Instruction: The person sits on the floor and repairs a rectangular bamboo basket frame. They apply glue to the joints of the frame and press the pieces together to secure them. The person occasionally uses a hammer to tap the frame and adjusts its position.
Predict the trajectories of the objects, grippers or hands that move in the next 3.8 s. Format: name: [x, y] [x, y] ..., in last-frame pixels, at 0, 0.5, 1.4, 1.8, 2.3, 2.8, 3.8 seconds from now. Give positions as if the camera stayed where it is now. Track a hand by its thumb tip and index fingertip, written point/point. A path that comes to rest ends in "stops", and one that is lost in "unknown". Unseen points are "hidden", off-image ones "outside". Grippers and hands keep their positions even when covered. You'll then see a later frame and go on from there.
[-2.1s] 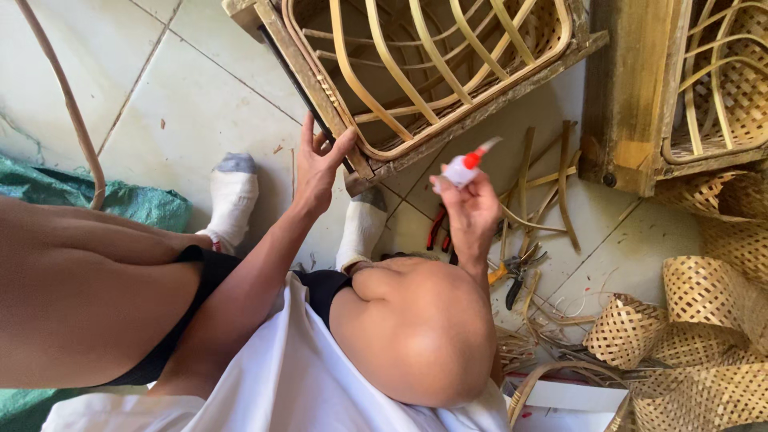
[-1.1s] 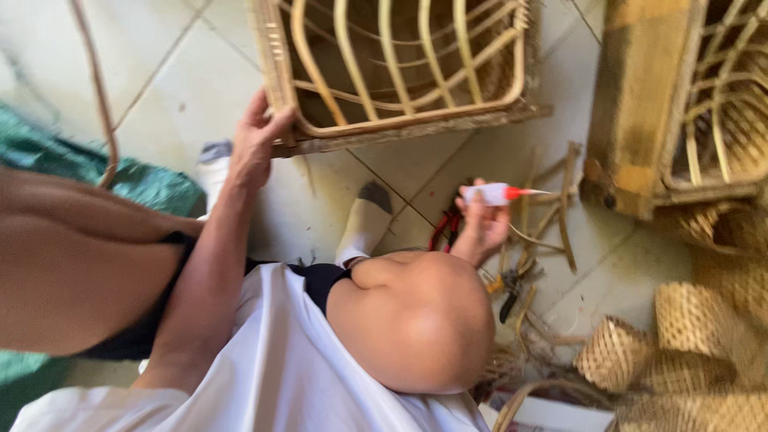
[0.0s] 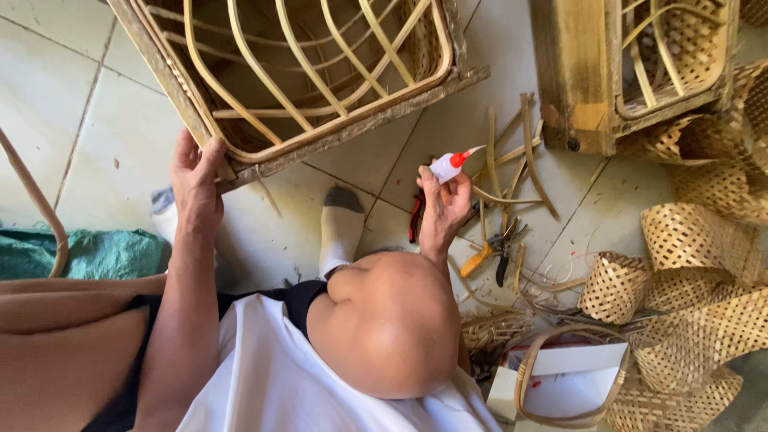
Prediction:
small white glue bottle with red nozzle: [448, 167] [381, 150] [333, 122] [342, 119] [383, 106] [397, 99] [490, 78]
large bamboo basket frame in wooden mold: [292, 48] [306, 52] [302, 62] [301, 63] [302, 69] [299, 73] [295, 64]
left hand: [219, 141]/[204, 114] [220, 141]/[200, 109] [240, 158]/[201, 115] [241, 158]/[203, 117] [246, 155]/[211, 117] [247, 157]/[211, 117] [256, 156]/[226, 119]
right hand: [429, 174]/[445, 162] [383, 162]/[391, 132] [349, 126]/[326, 101] [354, 121]/[341, 102] [397, 112]/[383, 86] [405, 95]/[399, 79] [498, 90]/[502, 60]

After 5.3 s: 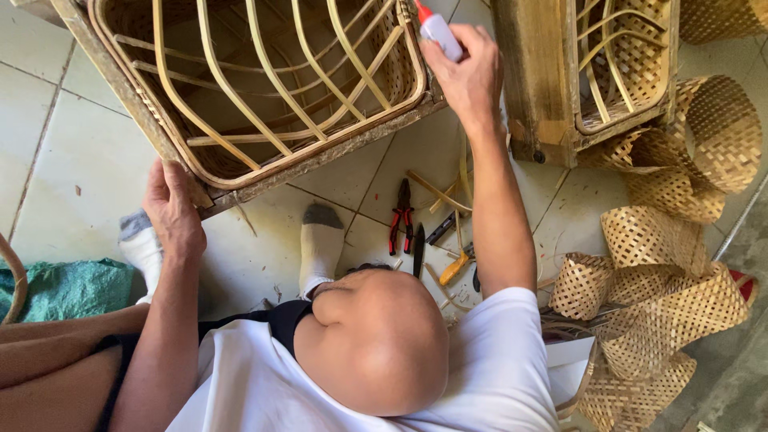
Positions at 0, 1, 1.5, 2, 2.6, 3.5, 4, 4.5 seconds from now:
small white glue bottle with red nozzle: [437, 32] outside outside outside outside outside outside outside
large bamboo basket frame in wooden mold: [254, 66] [271, 66] [271, 58] stops
left hand: [170, 165]/[182, 150] [181, 166]/[182, 148] [185, 170]/[179, 150] [188, 171]/[176, 149] [189, 169]/[175, 149] [193, 170]/[173, 145] stops
right hand: [424, 47]/[442, 43] outside unknown

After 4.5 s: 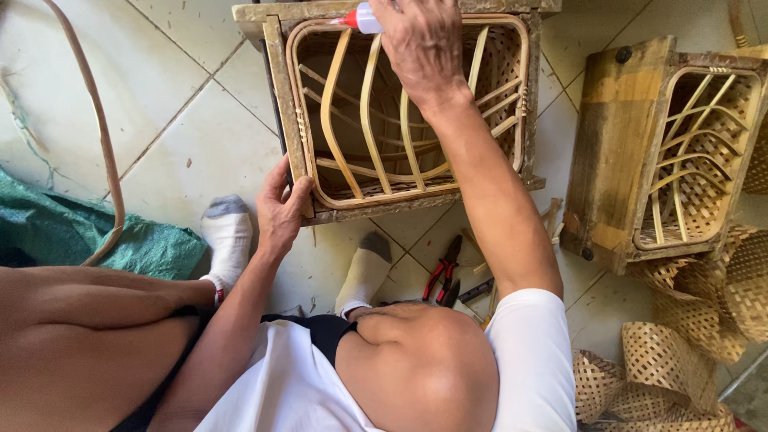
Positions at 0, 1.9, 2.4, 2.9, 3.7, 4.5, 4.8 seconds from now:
small white glue bottle with red nozzle: [367, 18] [344, 57] [320, 177] [316, 146] [315, 126] [448, 211] [430, 204]
large bamboo basket frame in wooden mold: [408, 110] [410, 111] [404, 111] [408, 108] [404, 108] [401, 128] [400, 132]
left hand: [307, 180]/[293, 152] [296, 172]/[294, 153] [294, 170]/[290, 153] [297, 170]/[290, 153] [301, 169]/[292, 152] [329, 192]/[296, 145] [328, 195]/[297, 144]
right hand: [396, 1]/outside [365, 69]/[361, 50] [316, 190]/[326, 191] [304, 157]/[326, 159] [303, 133]/[329, 140] [447, 221]/[458, 197] [438, 214]/[439, 191]

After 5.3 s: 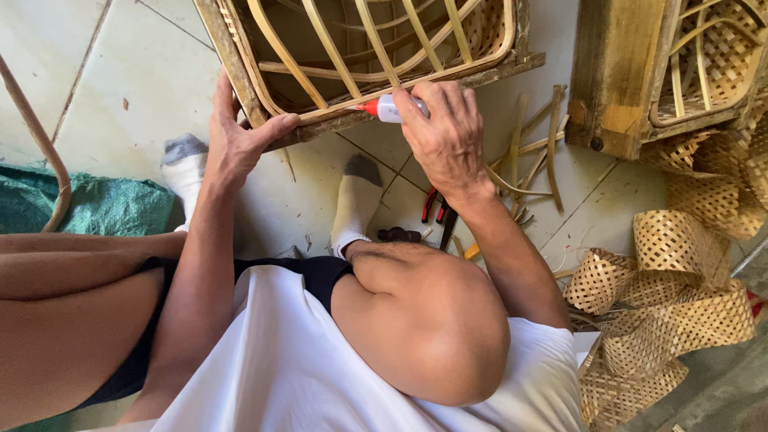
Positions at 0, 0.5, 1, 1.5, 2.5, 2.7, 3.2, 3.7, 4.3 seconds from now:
small white glue bottle with red nozzle: [392, 108] [453, 97] [443, 91] [488, 80] [540, 75] [538, 73] [565, 62] [540, 55] [544, 31]
large bamboo basket frame in wooden mold: [366, 26] [360, 29] [357, 33] [341, 29] [340, 15] [342, 14] outside outside outside
left hand: [292, 119]/[246, 60] [298, 127]/[248, 63] [296, 123]/[253, 72] [296, 126]/[255, 75] [296, 120]/[257, 73] stops
right hand: [407, 117]/[399, 90] [459, 107]/[465, 79] [458, 97]/[456, 74] [500, 93]/[504, 65] [544, 84]/[559, 65] [542, 79]/[555, 58] [551, 77]/[577, 51] [528, 66]/[549, 56] [534, 44]/[557, 32]

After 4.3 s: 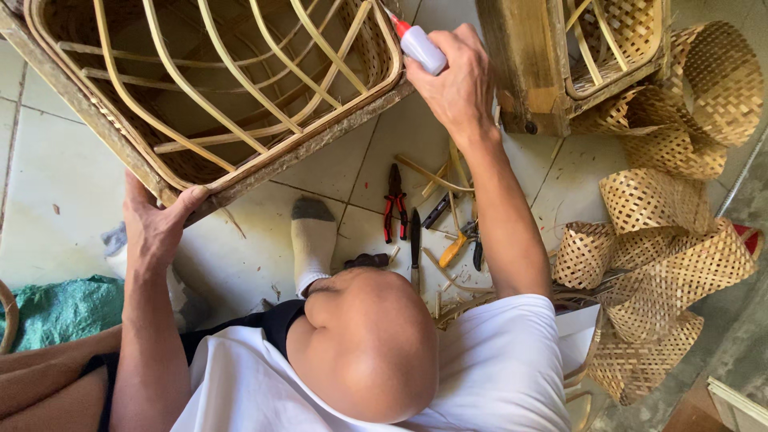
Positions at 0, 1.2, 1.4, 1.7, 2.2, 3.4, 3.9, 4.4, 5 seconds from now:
small white glue bottle with red nozzle: [419, 46] outside outside outside outside outside outside outside outside
large bamboo basket frame in wooden mold: [214, 67] [228, 65] [234, 69] [239, 66] stops
left hand: [205, 187]/[162, 153] [211, 197]/[165, 157] [218, 198]/[165, 159] [218, 202]/[165, 158] [220, 203]/[169, 163] [219, 204]/[160, 159] [224, 200]/[157, 156] [221, 200]/[147, 154] [223, 203]/[147, 157]
right hand: [414, 59]/[430, 43] outside outside unknown

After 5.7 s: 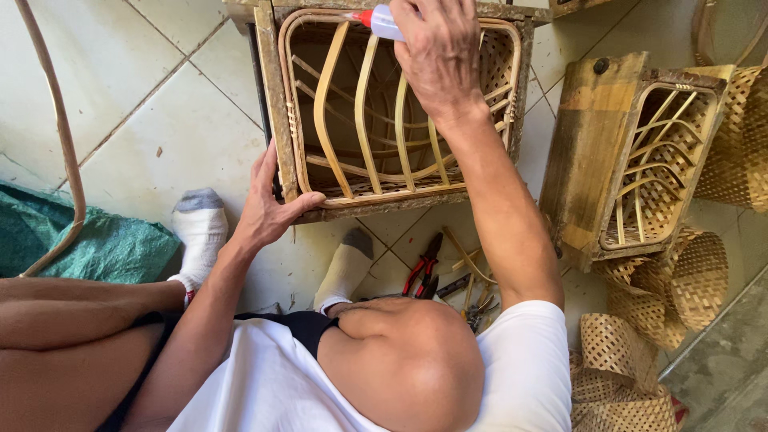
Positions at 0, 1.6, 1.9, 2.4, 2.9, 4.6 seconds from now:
small white glue bottle with red nozzle: [385, 22] hidden [302, 67] [303, 78] [294, 110] hidden
left hand: [321, 200]/[276, 135] [300, 176]/[266, 136] stops

